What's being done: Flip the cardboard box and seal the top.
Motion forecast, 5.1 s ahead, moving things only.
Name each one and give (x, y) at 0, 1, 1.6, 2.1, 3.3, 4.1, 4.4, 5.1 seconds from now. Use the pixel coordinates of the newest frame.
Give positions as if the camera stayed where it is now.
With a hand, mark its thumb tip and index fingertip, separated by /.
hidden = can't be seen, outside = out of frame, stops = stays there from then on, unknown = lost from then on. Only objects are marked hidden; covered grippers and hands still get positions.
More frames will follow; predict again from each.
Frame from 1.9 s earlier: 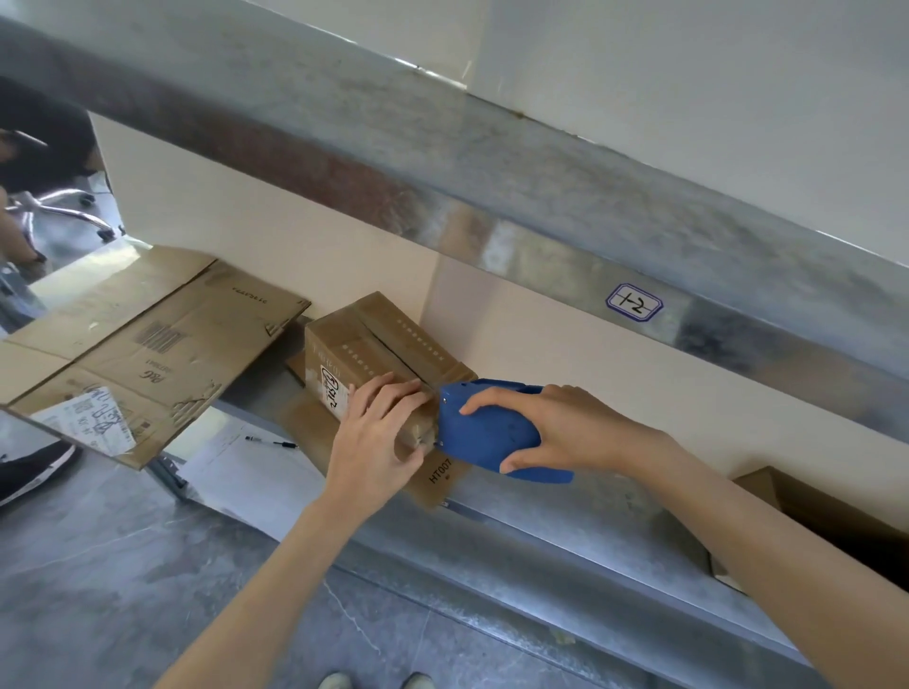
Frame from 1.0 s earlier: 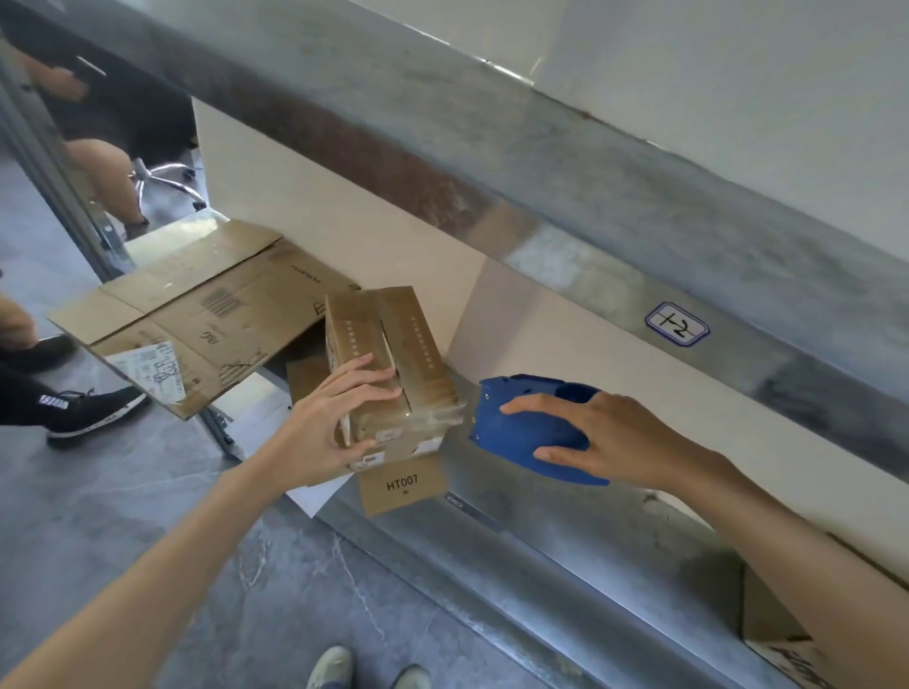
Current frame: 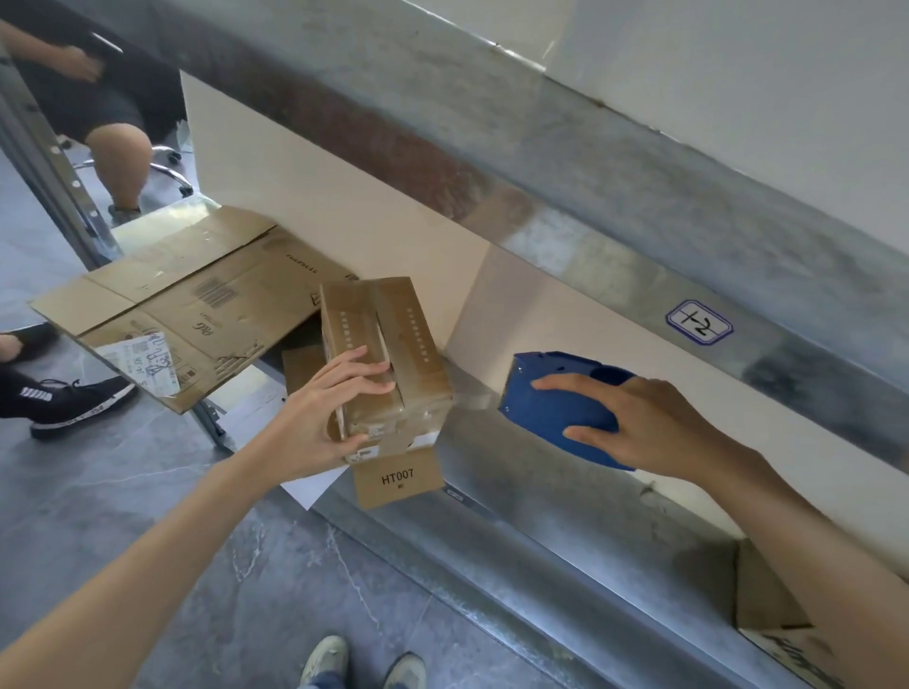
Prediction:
blue tape dispenser: (568, 408) (495, 373) (500, 413) (505, 416) (521, 420) stops
left hand: (369, 433)/(392, 385) (370, 432)/(391, 389) (371, 431)/(393, 384) (369, 431)/(393, 384) (401, 429)/(401, 381) (385, 413)/(391, 380) (362, 400)/(387, 382) (354, 408)/(373, 390)
right hand: (568, 420)/(541, 372) (470, 393)/(453, 349) (491, 420)/(500, 371) (490, 424)/(506, 367) (457, 419)/(467, 357) (422, 410)/(419, 369) (419, 397)/(414, 377) (440, 382)/(422, 370)

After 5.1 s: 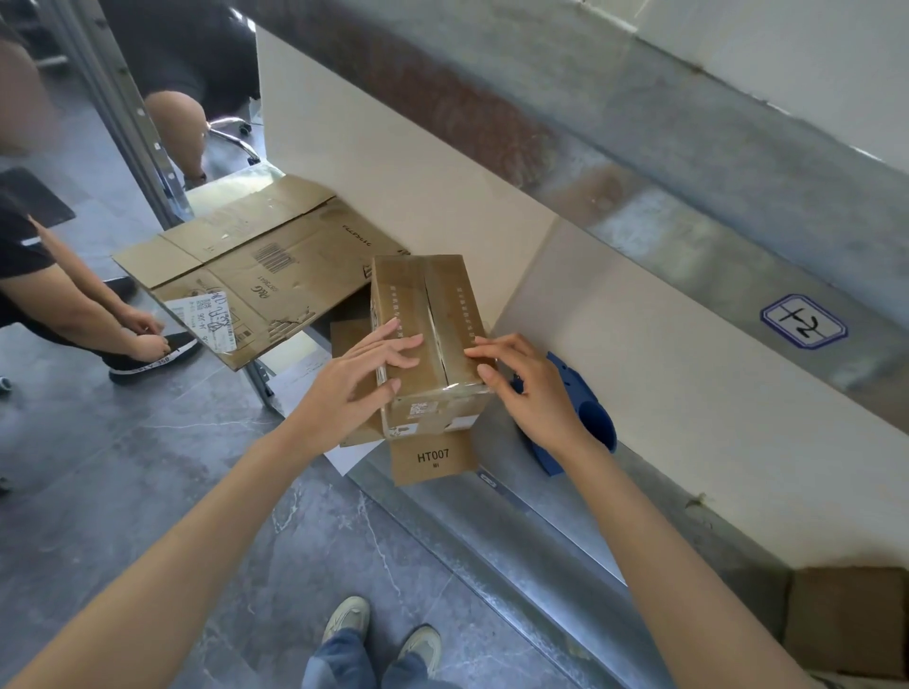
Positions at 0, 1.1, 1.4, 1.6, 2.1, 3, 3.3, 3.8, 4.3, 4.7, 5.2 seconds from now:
small brown cardboard box: (429, 347) (425, 345) (426, 345) (427, 346) (428, 347) (441, 360) (433, 357) (421, 360) stops
left hand: (396, 382)/(416, 366) (438, 381)/(418, 370) (426, 401)/(419, 366) (425, 404)/(417, 367) (418, 410)/(418, 361) (475, 437)/(461, 378) (399, 362)/(402, 299) (387, 365)/(388, 310) (393, 365)/(401, 295) (361, 372)/(390, 281) (347, 364)/(397, 267)
right hand: (484, 365)/(467, 351) (441, 367)/(460, 356) (455, 392)/(459, 357) (444, 396)/(459, 358) (469, 397)/(462, 351) (509, 389)/(514, 339) (489, 411)/(519, 339) (423, 439)/(505, 358) (425, 387)/(512, 353) (423, 397)/(513, 353) (441, 406)/(514, 353)

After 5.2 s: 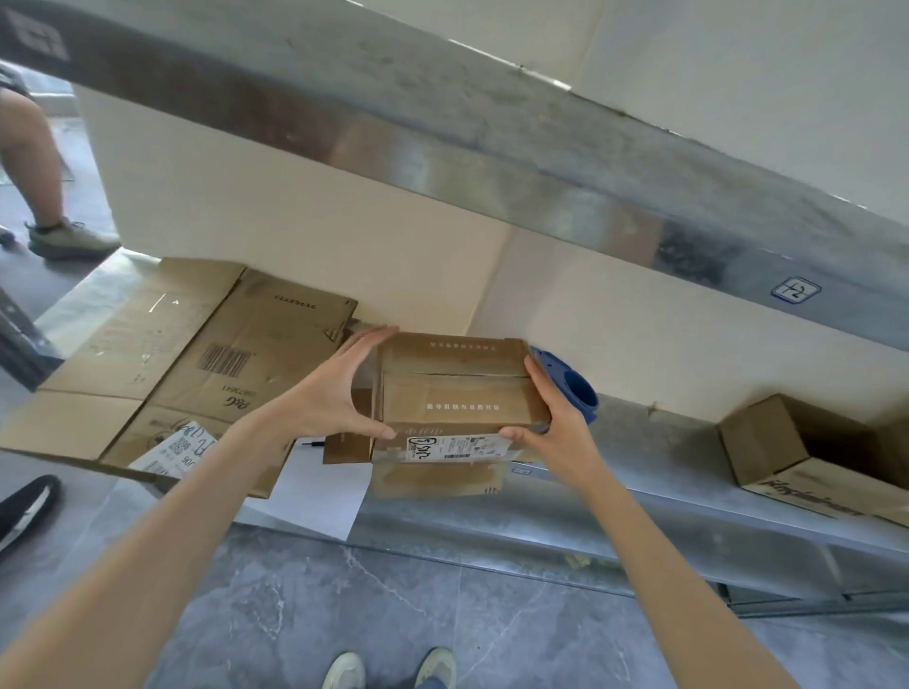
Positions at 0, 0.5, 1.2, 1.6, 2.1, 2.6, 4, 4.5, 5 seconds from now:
small brown cardboard box: (453, 401) (426, 407) (448, 405) (512, 424) (497, 413) (483, 386) (485, 378) (515, 383) (518, 385)
left hand: (398, 434)/(400, 326) (402, 464)/(368, 360) (494, 471)/(392, 427) (516, 476)/(483, 434) (518, 474)/(478, 419) (489, 423)/(451, 369) (526, 431)/(502, 387) (541, 442)/(493, 400) (513, 460)/(477, 422)
right hand: (496, 431)/(525, 360) (492, 409)/(509, 359) (499, 473)/(494, 383) (544, 471)/(538, 385) (538, 467)/(536, 391) (515, 427)/(513, 382) (538, 401)/(525, 358) (565, 395)/(543, 350) (554, 399)/(549, 353)

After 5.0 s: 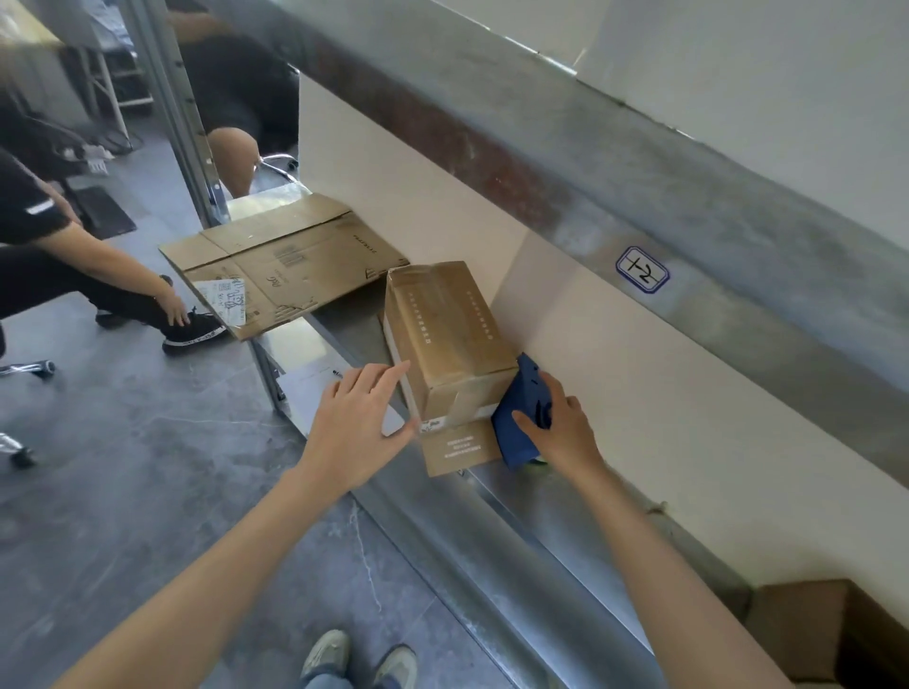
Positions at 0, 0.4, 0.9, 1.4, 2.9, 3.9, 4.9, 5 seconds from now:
blue tape dispenser: (525, 412) (530, 411) (556, 425) (555, 413) (470, 433) (574, 437) (565, 428) (564, 427)
left hand: (413, 418)/(401, 367) (402, 413)/(395, 367) (406, 379)/(405, 337) (483, 362)/(496, 327) (426, 373)/(453, 370) (411, 383)/(428, 362) (416, 367)/(436, 364) (417, 372)/(438, 366)
right hand: (515, 412)/(540, 370) (515, 414)/(540, 364) (547, 423)/(566, 382) (539, 439)/(558, 366) (463, 466)/(451, 399) (563, 456)/(553, 404) (555, 443)/(546, 394) (553, 440)/(544, 393)

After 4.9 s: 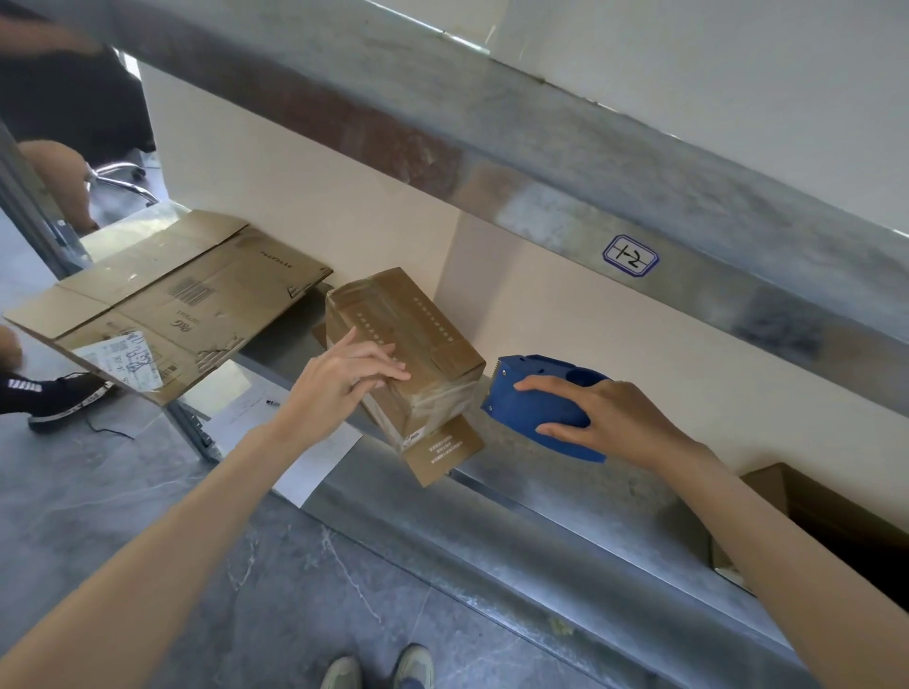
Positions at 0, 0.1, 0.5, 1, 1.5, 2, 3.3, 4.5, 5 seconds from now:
small brown cardboard box: (403, 358) (404, 357) (403, 356) (401, 357) (402, 356) (403, 355) (359, 363) stops
blue tape dispenser: (548, 406) (547, 406) (542, 397) (540, 394) (546, 395) (551, 392) (525, 382) (471, 385) (452, 373)
left hand: (383, 383)/(404, 375) (385, 388)/(407, 377) (400, 393)/(408, 365) (397, 410)/(401, 373) (402, 399)/(405, 371) (445, 431)/(427, 365) (342, 423)/(351, 376) stops
right hand: (541, 422)/(521, 378) (539, 420)/(519, 378) (536, 414)/(520, 366) (535, 412)/(516, 366) (540, 414)/(520, 370) (538, 404)/(516, 359) (515, 399)/(484, 362) (459, 392)/(439, 352) (432, 378)/(424, 343)

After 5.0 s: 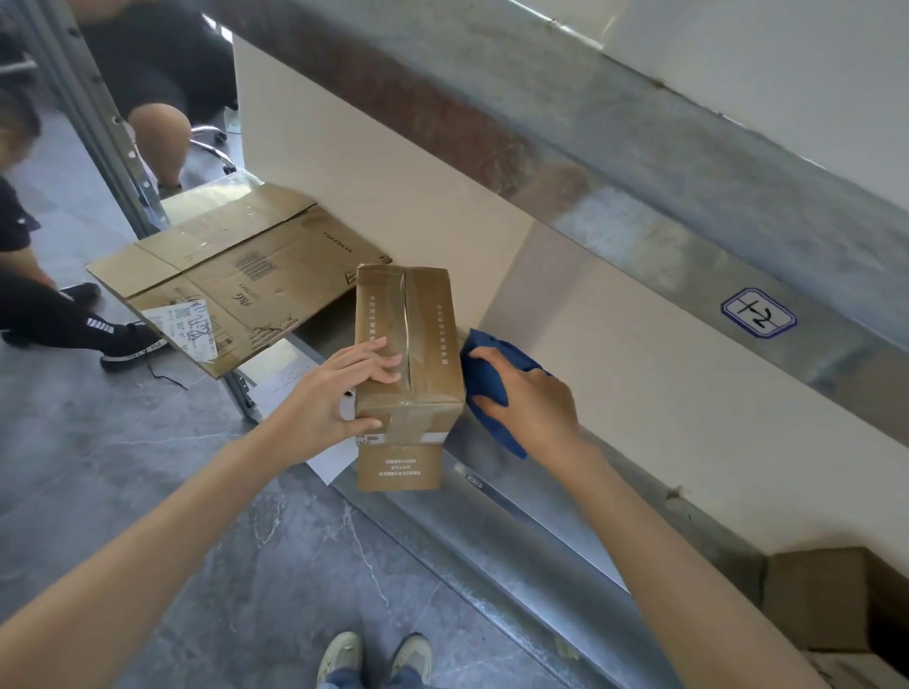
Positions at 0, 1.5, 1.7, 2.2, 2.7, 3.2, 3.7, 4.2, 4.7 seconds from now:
blue tape dispenser: (504, 391) (549, 403) stops
left hand: (384, 426)/(398, 377) (388, 413)/(395, 373) (399, 409)/(396, 375) (378, 398)/(395, 377) (358, 390)/(393, 370) (341, 403)/(386, 370) (380, 400)/(388, 368) (395, 407)/(390, 368) (402, 407)/(386, 373)
right hand: (480, 389)/(477, 351) (433, 406)/(434, 367) (420, 403)/(433, 371) (441, 381)/(436, 373) (454, 386)/(440, 375) (467, 396)/(440, 376) (431, 404)/(436, 374) (426, 411)/(440, 380) (407, 406)/(441, 379)

